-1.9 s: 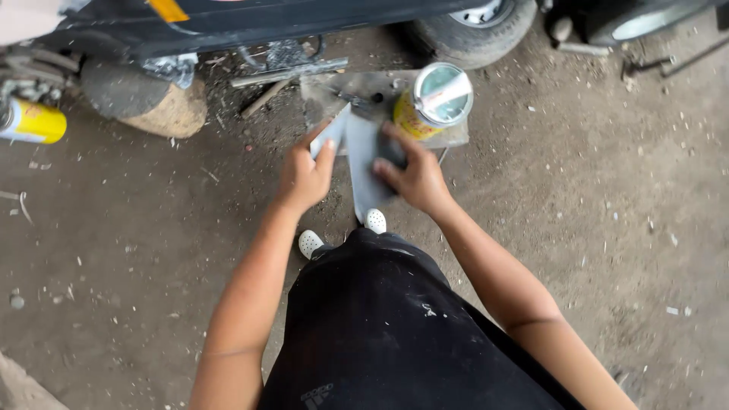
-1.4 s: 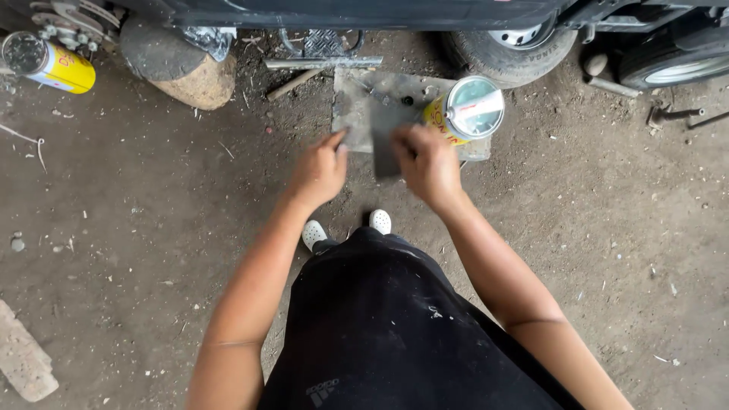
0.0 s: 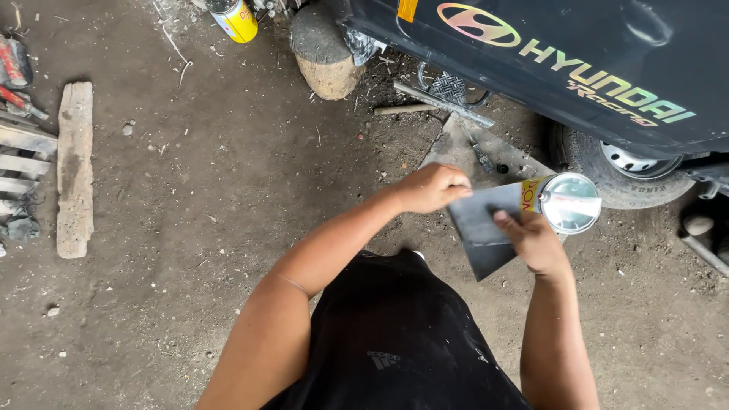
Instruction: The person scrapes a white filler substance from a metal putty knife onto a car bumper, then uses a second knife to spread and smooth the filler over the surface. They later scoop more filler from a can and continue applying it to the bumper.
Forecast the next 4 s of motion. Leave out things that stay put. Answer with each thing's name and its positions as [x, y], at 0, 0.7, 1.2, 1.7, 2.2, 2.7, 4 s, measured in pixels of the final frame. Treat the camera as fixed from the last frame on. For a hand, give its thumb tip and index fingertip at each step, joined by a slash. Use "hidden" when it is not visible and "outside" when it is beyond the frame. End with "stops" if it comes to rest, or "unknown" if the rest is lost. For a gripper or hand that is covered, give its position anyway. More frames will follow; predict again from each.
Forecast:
wide metal putty knife: [490, 253] [442, 210] [405, 178] [400, 160] [398, 171] [395, 182] [399, 267]
smaller metal putty knife: [487, 214] [483, 139] [452, 161] [455, 163] [429, 153] [442, 171] [525, 252]
left hand: [469, 192]/[463, 195] [498, 263]/[497, 208] [407, 132]/[409, 119] [440, 203]/[440, 185] [438, 232]/[435, 174] [358, 181]/[358, 172] [392, 276]/[388, 269]
right hand: [502, 213]/[496, 212] [488, 160]/[479, 178] [453, 180]/[437, 172] [464, 185]/[449, 173] [448, 178]/[433, 168] [448, 189]/[434, 181] [540, 260]/[545, 251]

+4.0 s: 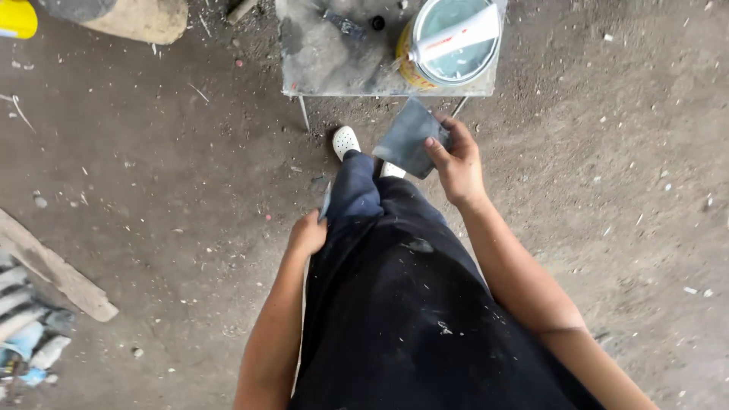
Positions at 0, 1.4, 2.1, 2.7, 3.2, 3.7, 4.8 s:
wide metal putty knife: [325, 203] [414, 84] [416, 80] [414, 75] [408, 69] [310, 131] [272, 173]
smaller metal putty knife: [410, 139] [470, 92] [483, 94] [487, 96] [489, 97] [396, 142] [369, 166]
round metal can lid: [456, 39] [455, 20] [457, 34] [455, 31] [460, 30] [367, 88] [318, 66]
white hardener tube with red label: [456, 38] [461, 25] [464, 32] [461, 32] [470, 29] [369, 91] [311, 68]
left hand: [320, 217]/[316, 210] [418, 47]/[410, 31] [421, 37]/[410, 20] [418, 33]/[408, 19] [414, 27]/[416, 23] [317, 90]/[326, 80] [277, 142]/[282, 159]
right hand: [429, 140]/[434, 123] [492, 49]/[492, 53] [504, 50]/[503, 50] [502, 52]/[500, 53] [508, 57]/[505, 56] [413, 102]/[414, 100] [366, 136]/[373, 141]

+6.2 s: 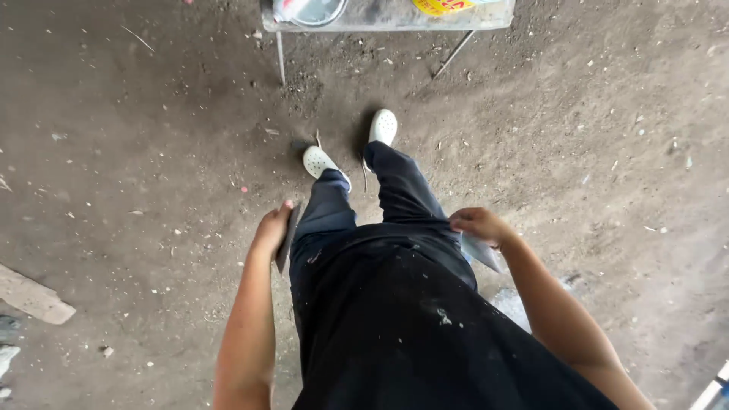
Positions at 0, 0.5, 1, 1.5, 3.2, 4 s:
wide metal putty knife: [289, 236] [283, 265] [359, 159] [330, 198] outside [348, 6]
smaller metal putty knife: [481, 251] [490, 118] [474, 142] [493, 101] hidden outside
left hand: [290, 204]/[293, 219] [294, 232]/[303, 248] [357, 108]/[366, 122] [325, 169]/[342, 179] outside outside
right hand: [455, 222]/[449, 220] [514, 123]/[509, 98] [491, 130]/[480, 128] [512, 93]/[501, 92] outside outside

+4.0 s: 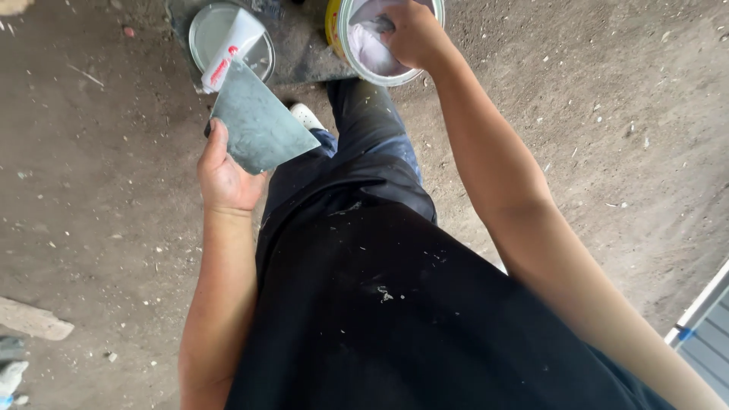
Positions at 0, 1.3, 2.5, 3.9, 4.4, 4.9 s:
wide metal putty knife: [257, 120] [402, 64] [373, 97] [225, 91] [204, 94] [273, 50]
smaller metal putty knife: [378, 25] [446, 157] [432, 93] [394, 22] [374, 32] [423, 51]
left hand: [213, 121]/[240, 99] [363, 42]/[383, 26] [348, 77]/[362, 50] [163, 111]/[188, 62] [147, 125]/[172, 70] [216, 62]/[242, 18]
right hand: [385, 32]/[377, 19] [442, 204]/[445, 194] [410, 123]/[433, 115] [408, 32]/[398, 10] [390, 38]/[387, 30] [427, 66]/[420, 39]

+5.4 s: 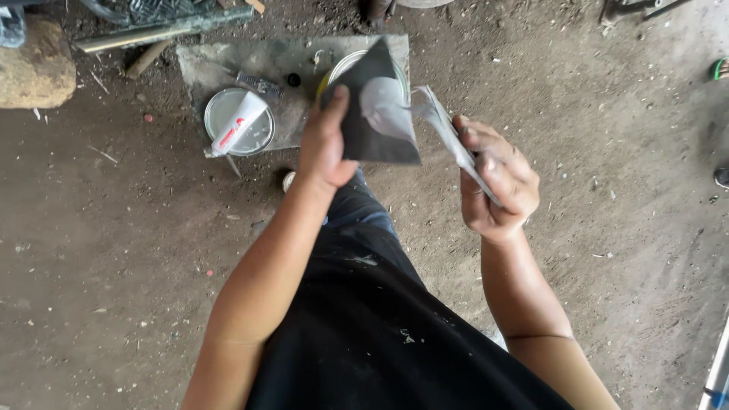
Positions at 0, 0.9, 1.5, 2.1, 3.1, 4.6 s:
wide metal putty knife: [376, 108] [348, 113] [190, 175] [163, 219] [247, 216] [241, 264]
smaller metal putty knife: [453, 142] [383, 132] [306, 151] [219, 177] [243, 203] [185, 210]
left hand: [339, 89]/[352, 77] [288, 92]/[308, 84] [147, 192]/[147, 156] [188, 232]/[145, 226] [224, 253]/[218, 218] [199, 282]/[209, 243]
right hand: [463, 159]/[475, 147] [380, 194]/[386, 176] [303, 156]/[277, 146] [277, 218]/[248, 214] [294, 192]/[237, 186] [186, 169]/[161, 154]

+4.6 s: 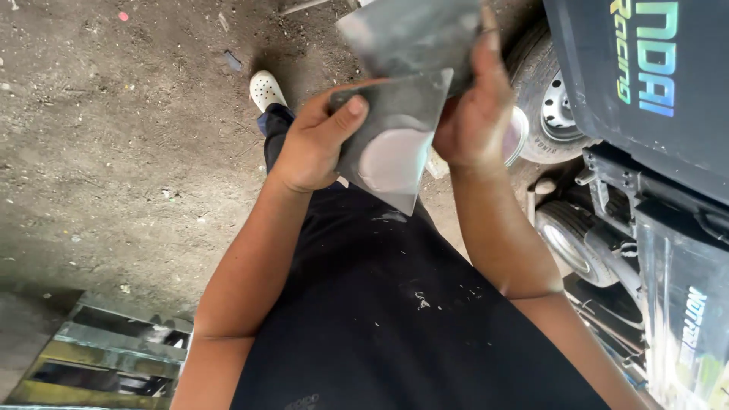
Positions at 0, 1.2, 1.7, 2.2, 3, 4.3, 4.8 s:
wide metal putty knife: [393, 137] [216, 90] [266, 145] [293, 173] [308, 215] [312, 272] [343, 233]
smaller metal putty knife: [412, 36] [204, 15] [211, 104] [255, 133] [272, 175] [284, 228] [331, 182]
round metal can lid: [402, 10] [402, 10] [402, 10] [403, 21] [462, 43] [493, 132] [489, 138]
white hardener tube with red label: hidden hidden [387, 10] outside [532, 16] [514, 125] [507, 153]
left hand: [355, 99]/[384, 82] [154, 78]/[185, 72] [227, 154]/[231, 129] [263, 183]/[264, 160] [279, 227]/[283, 198] [285, 286]/[293, 272] [316, 237]/[319, 217]
right hand: [502, 39]/outside [376, 389]/[364, 368] [388, 28]/outside outside [505, 27]/[524, 2] [504, 130]/[533, 116] [488, 144]/[513, 133]

